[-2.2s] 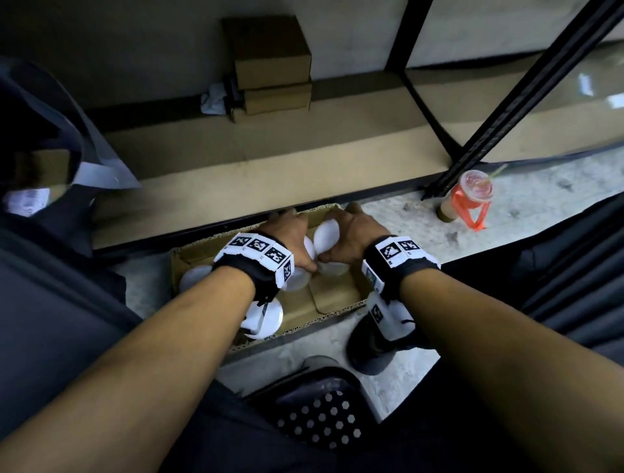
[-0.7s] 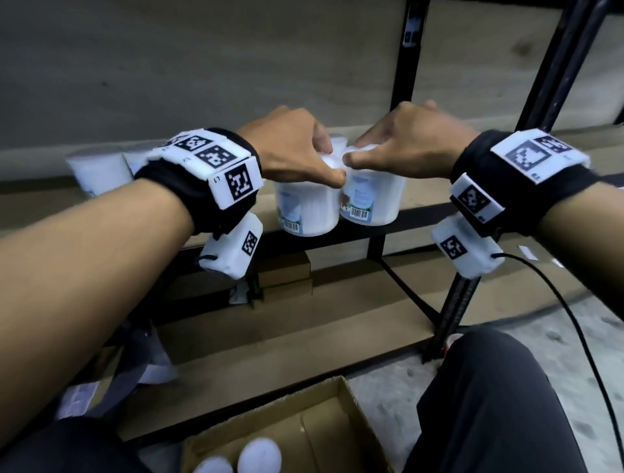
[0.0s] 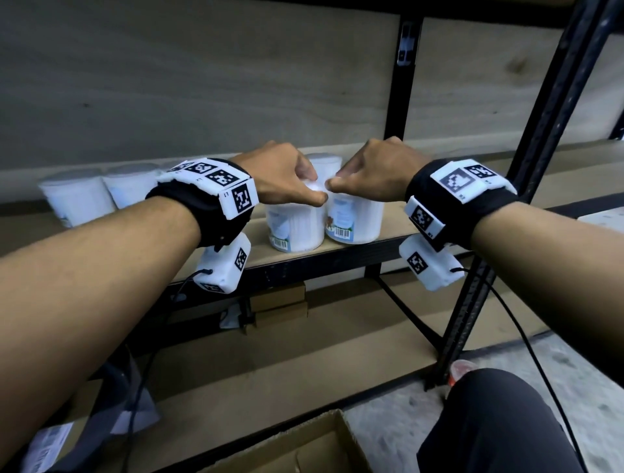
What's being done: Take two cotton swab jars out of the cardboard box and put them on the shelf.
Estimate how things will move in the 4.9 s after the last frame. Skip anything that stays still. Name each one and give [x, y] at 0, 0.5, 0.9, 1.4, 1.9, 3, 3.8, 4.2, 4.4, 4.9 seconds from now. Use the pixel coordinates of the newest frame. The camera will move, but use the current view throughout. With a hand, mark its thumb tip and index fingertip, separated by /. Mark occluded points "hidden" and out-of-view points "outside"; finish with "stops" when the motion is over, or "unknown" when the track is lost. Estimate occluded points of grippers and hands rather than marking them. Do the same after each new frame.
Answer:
white cotton swab jar: [295, 220] [295, 222] [296, 220] [295, 220] [293, 211] [294, 199] stops
white cotton swab jar: [354, 213] [353, 217] [353, 216] [351, 214] [346, 204] [338, 193] stops
left hand: [329, 196]/[317, 180] [328, 194]/[316, 187] [311, 202]/[307, 186] [308, 201]/[308, 190] [308, 193]/[307, 184] [304, 182]/[303, 175] [303, 189]/[305, 165] [304, 251]/[295, 238] [284, 305]/[277, 292] [237, 400]/[234, 378]
right hand: [327, 180]/[343, 188] [324, 183]/[344, 193] [349, 199]/[340, 191] [360, 198]/[341, 188] [352, 189]/[337, 179] [349, 179]/[334, 171] [348, 190]/[340, 162] [339, 244]/[330, 232] [328, 300]/[316, 282] [266, 402]/[262, 375]

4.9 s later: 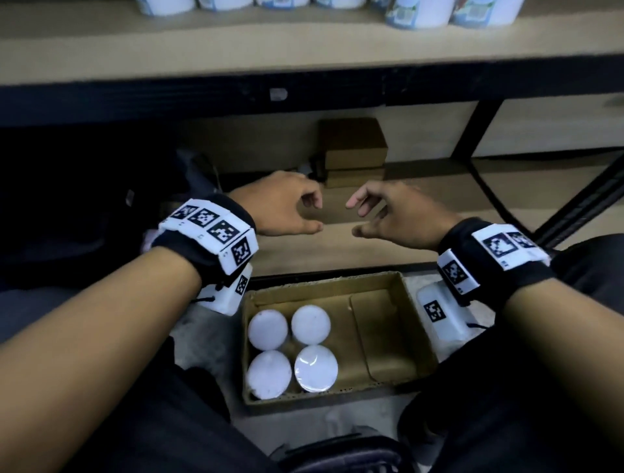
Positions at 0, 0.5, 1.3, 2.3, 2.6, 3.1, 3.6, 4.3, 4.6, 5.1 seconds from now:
white cotton swab jar: [267, 330] [267, 330] [271, 325] [273, 327] [274, 322] [266, 294] [259, 223] outside outside outside
white cotton swab jar: [310, 325] [310, 325] [302, 321] [303, 322] [304, 317] [302, 290] [321, 229] outside outside outside
left hand: [324, 226]/[319, 209] [278, 293]/[271, 272] [284, 328]/[281, 310] [282, 343]/[278, 314] [283, 339]/[281, 308] [279, 306]/[276, 270] [279, 236]/[280, 181] outside outside outside
right hand: [352, 234]/[349, 210] [304, 288]/[303, 260] [287, 331]/[298, 295] [302, 344]/[301, 308] [292, 335]/[299, 299] [295, 302]/[297, 264] [297, 226]/[313, 196] outside outside outside

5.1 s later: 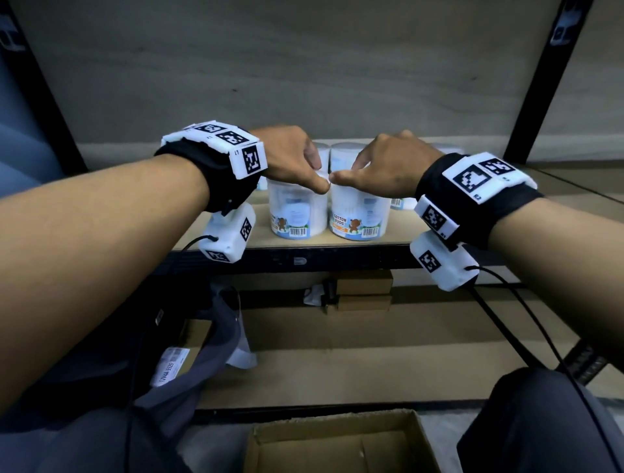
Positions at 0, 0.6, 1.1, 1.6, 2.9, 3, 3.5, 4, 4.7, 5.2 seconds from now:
white cotton swab jar: [298, 207] [298, 205] [298, 206] [303, 198] [310, 184] stops
white cotton swab jar: [359, 208] [359, 207] [359, 206] [359, 199] [359, 185] stops
left hand: [333, 186]/[322, 173] [307, 193]/[314, 166] [299, 190]/[310, 179] [307, 185]/[316, 172] [315, 169]/[322, 158] [313, 169]/[321, 158] [311, 177]/[321, 152] [327, 229]/[318, 213] [306, 412]/[296, 401] outside/[292, 458]
right hand: [328, 172]/[359, 178] [348, 175]/[352, 164] [371, 185]/[348, 181] [366, 184]/[349, 173] [371, 170]/[354, 160] [370, 171]/[355, 160] [377, 180]/[369, 153] [371, 223]/[366, 209] [342, 406]/[337, 393] outside/[319, 455]

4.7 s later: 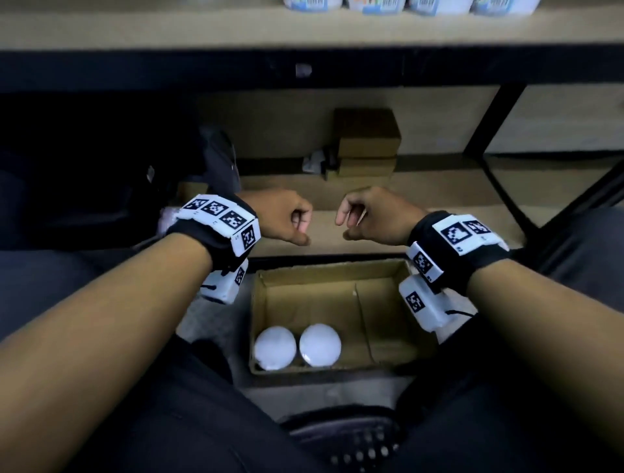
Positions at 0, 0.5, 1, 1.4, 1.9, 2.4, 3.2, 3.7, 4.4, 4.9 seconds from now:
white cotton swab jar: [274, 348] [274, 348] [280, 344] [283, 342] [284, 341] [285, 325] [259, 255] [209, 162] outside outside
white cotton swab jar: [320, 345] [320, 345] [318, 342] [314, 342] [313, 341] [315, 325] [302, 254] [279, 162] outside outside
left hand: [310, 244]/[300, 234] [294, 307]/[295, 289] [302, 350]/[304, 323] [303, 354]/[303, 329] [298, 351]/[299, 325] [293, 343]/[291, 318] [278, 266]/[272, 227] [247, 167]/[244, 118] outside outside
right hand: [345, 238]/[340, 227] [321, 308]/[320, 286] [306, 348]/[308, 312] [299, 352]/[306, 323] [298, 348]/[308, 324] [305, 336]/[314, 299] [293, 265]/[297, 226] [259, 175]/[267, 131] outside outside

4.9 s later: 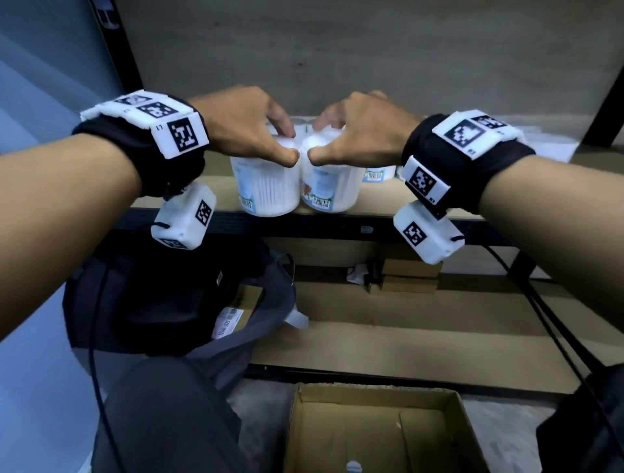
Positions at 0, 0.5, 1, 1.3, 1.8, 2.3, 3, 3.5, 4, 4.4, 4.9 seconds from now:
white cotton swab jar: [267, 178] [258, 169] [257, 169] [259, 169] [261, 161] [269, 152] [273, 148] [278, 144] [281, 139] [344, 117] [344, 117]
white cotton swab jar: [331, 176] [316, 165] [313, 166] [318, 166] [318, 159] [318, 151] [316, 147] [319, 142] [322, 136] [392, 105] [392, 105]
left hand: [296, 152]/[295, 136] [290, 158]/[284, 146] [280, 182]/[285, 149] [265, 179]/[279, 149] [267, 176]/[284, 147] [272, 165]/[286, 140] [275, 159]/[289, 136] [279, 157]/[292, 134] [280, 151]/[293, 128] [286, 153]/[297, 125] [377, 144]/[377, 118]
right hand: [311, 151]/[316, 129] [298, 152]/[304, 139] [316, 164]/[302, 147] [330, 159]/[302, 151] [321, 160]/[302, 147] [321, 152]/[302, 141] [320, 151]/[305, 138] [327, 143]/[311, 132] [330, 140]/[312, 131] [356, 130]/[330, 124] [419, 125]/[398, 118]

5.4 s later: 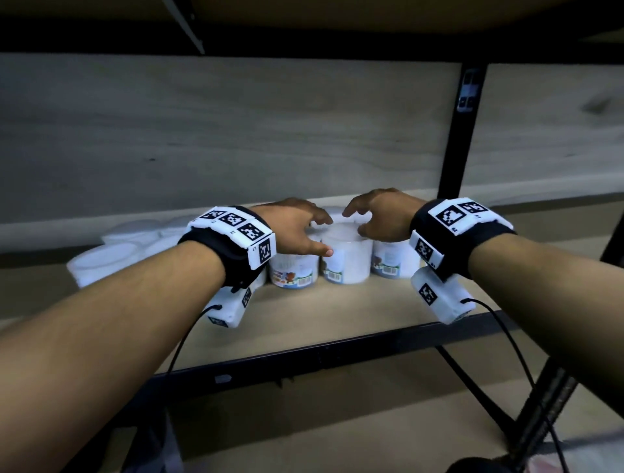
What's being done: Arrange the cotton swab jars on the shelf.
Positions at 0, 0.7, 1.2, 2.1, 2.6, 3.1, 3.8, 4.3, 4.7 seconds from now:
white cotton swab jar: [346, 255] [348, 256] [348, 258] [366, 281] [376, 294] [376, 291] [380, 291] [373, 292] [373, 290]
white cotton swab jar: [395, 256] [398, 251] [399, 252] [430, 278] [447, 291] [444, 284] stops
left hand: [332, 250]/[329, 219] [365, 252]/[365, 227] [367, 251]/[366, 230] [389, 270]/[387, 245] [400, 283]/[398, 257] [398, 284]/[392, 245] [399, 282]/[384, 271] [420, 283]/[356, 254] [432, 277]/[365, 241]
right hand: [361, 225]/[343, 210] [377, 236]/[375, 220] [380, 237]/[377, 221] [406, 255]/[400, 238] [422, 265]/[412, 246] [412, 261]/[434, 245] [427, 269]/[426, 247] [441, 276]/[402, 249] [412, 264]/[394, 236]

